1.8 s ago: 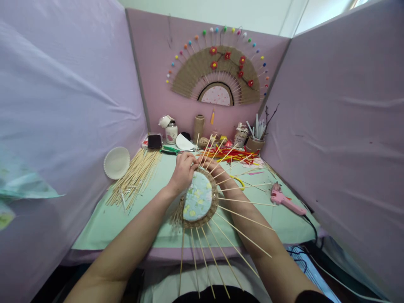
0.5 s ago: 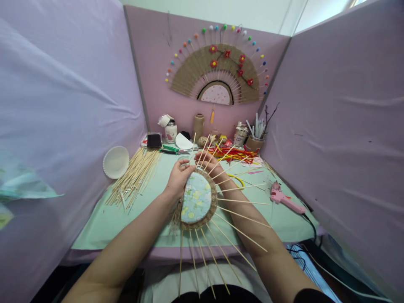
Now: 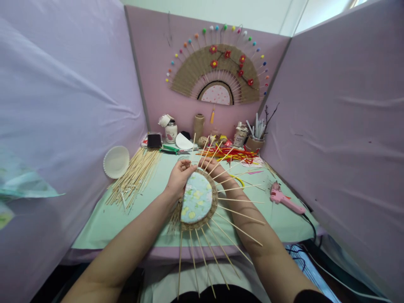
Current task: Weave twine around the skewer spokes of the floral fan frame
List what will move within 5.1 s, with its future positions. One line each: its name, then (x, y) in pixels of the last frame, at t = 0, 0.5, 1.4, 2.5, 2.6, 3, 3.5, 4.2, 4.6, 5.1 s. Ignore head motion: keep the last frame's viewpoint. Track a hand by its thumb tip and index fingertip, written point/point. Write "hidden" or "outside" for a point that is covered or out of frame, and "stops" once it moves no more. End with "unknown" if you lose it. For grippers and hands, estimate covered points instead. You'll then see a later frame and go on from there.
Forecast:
jute twine strand: (198, 164) (204, 166) (203, 166) (208, 151) (208, 152) (212, 165) (204, 170) (205, 171) (205, 169) (212, 160)
left hand: (198, 165)/(190, 162) (200, 170)/(194, 166) (199, 168)/(197, 164) (199, 170)/(197, 170) (199, 169)/(197, 170) (198, 169)/(197, 168) (196, 166)/(194, 168) (198, 167)/(201, 168) (198, 170)/(199, 168) (197, 169)/(197, 168)
right hand: (197, 163)/(200, 167) (206, 171)/(208, 172) (207, 169)/(207, 171) (223, 134)/(223, 135) (224, 136)/(224, 137) (219, 153)/(226, 156) (205, 179)/(205, 177) (208, 173)/(208, 173) (212, 170)/(213, 170) (225, 148)/(230, 156)

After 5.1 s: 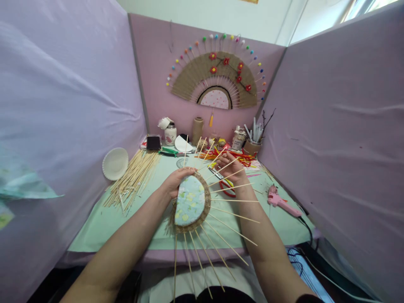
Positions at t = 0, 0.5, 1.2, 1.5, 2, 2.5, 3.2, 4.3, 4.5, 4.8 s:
floral fan frame with skewer spokes: (193, 202) (193, 203) (192, 195) (194, 193) (197, 196) (194, 193) (191, 191) stops
jute twine strand: (211, 163) (212, 162) (207, 166) (204, 170) (208, 174) (207, 173) (211, 166) (207, 172) (207, 172) (205, 175)
left hand: (196, 172)/(196, 170) (198, 173)/(197, 172) (191, 166)/(191, 160) (189, 164)/(189, 161) (195, 176)/(201, 169) (192, 171)/(197, 163) (189, 169)/(193, 161) (186, 165)/(188, 157) (187, 166)/(190, 159) (187, 167)/(189, 161)
right hand: (224, 151)/(228, 159) (230, 147)/(230, 148) (217, 158)/(222, 162) (202, 180)/(200, 176) (207, 187)/(206, 183) (209, 182)/(210, 179) (227, 160)/(230, 167) (207, 174)/(212, 176) (207, 174)/(208, 174) (205, 182)/(203, 180)

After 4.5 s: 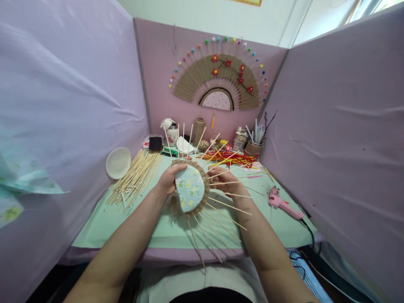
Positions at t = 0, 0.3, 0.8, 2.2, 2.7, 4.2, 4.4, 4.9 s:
floral fan frame with skewer spokes: (193, 187) (190, 188) (173, 176) (169, 176) (181, 179) (183, 184) stops
jute twine strand: (208, 172) (206, 175) (202, 165) (238, 116) (196, 160) (208, 176) (212, 175) (213, 175)
left hand: (188, 166)/(191, 159) (188, 167)/(190, 161) (162, 155)/(165, 152) (156, 154)/(161, 152) (171, 158)/(174, 156) (174, 163)/(183, 160) stops
right hand: (208, 173)/(209, 174) (206, 182)/(203, 180) (208, 164)/(213, 168) (304, 43)/(302, 31) (196, 162)/(191, 157) (214, 176)/(219, 177) (234, 161)/(235, 170) (244, 156)/(243, 166)

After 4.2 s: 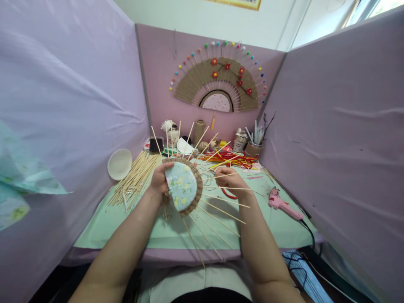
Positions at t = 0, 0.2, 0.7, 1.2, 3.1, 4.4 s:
floral fan frame with skewer spokes: (184, 184) (184, 186) (184, 186) (181, 177) (206, 162) hidden
jute twine strand: (208, 177) (212, 176) (213, 176) (207, 179) (190, 168) (199, 175)
left hand: (175, 164)/(183, 162) (175, 164)/(186, 159) (177, 164)/(186, 160) (168, 158)/(174, 154) (188, 163)/(190, 171) unknown
right hand: (214, 176)/(219, 178) (233, 162)/(235, 171) (244, 157)/(243, 167) (210, 184)/(215, 186) (212, 169)/(212, 168) (200, 179)/(198, 182)

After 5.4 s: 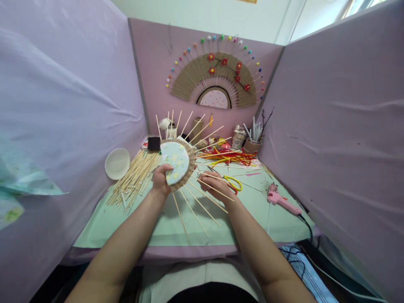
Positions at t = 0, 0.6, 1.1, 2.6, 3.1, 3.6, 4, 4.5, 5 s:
floral fan frame with skewer spokes: (177, 162) (170, 158) hidden (172, 158) (170, 157) (161, 153) (159, 153) (164, 155) (189, 151)
jute twine strand: (199, 173) (202, 175) (205, 175) (190, 180) (191, 178) (203, 176) (205, 176) (188, 182) (200, 179)
right hand: (201, 179)/(200, 182) (213, 170)/(211, 172) (232, 162)/(232, 167) (189, 192)/(186, 194) (193, 190)/(190, 191) (220, 166)/(223, 173) (221, 166)/(223, 172) (190, 197)/(194, 202) (196, 192)/(197, 196)

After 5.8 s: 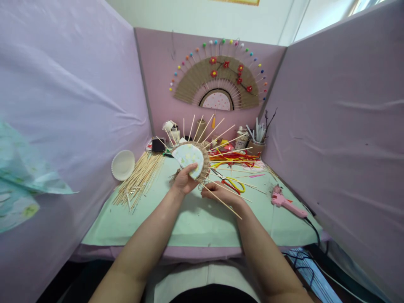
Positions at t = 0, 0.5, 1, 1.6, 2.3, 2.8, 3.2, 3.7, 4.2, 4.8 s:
floral fan frame with skewer spokes: (191, 158) (180, 154) (176, 154) (183, 156) (186, 157) (183, 156) (182, 156) (176, 153) (178, 155) (181, 157)
jute twine strand: (204, 184) (207, 181) (209, 179) (202, 184) (202, 185) (204, 181) (203, 181) (207, 183) (209, 186) (199, 178)
left hand: (199, 165)/(202, 160) (189, 160)/(191, 150) (188, 158)/(186, 148) (192, 160)/(193, 154) (195, 160)/(196, 158) (193, 159)/(194, 157) (191, 158)/(192, 155) (186, 156)/(184, 150) (189, 157)/(187, 151) (189, 157)/(189, 154)
right hand: (203, 195)/(206, 199) (223, 174)/(227, 180) (241, 167)/(244, 176) (200, 196)/(208, 200) (201, 195)/(207, 200) (203, 191)/(211, 196) (204, 189)/(210, 195) (229, 175)/(234, 183) (237, 188)/(236, 191) (198, 178)/(199, 183)

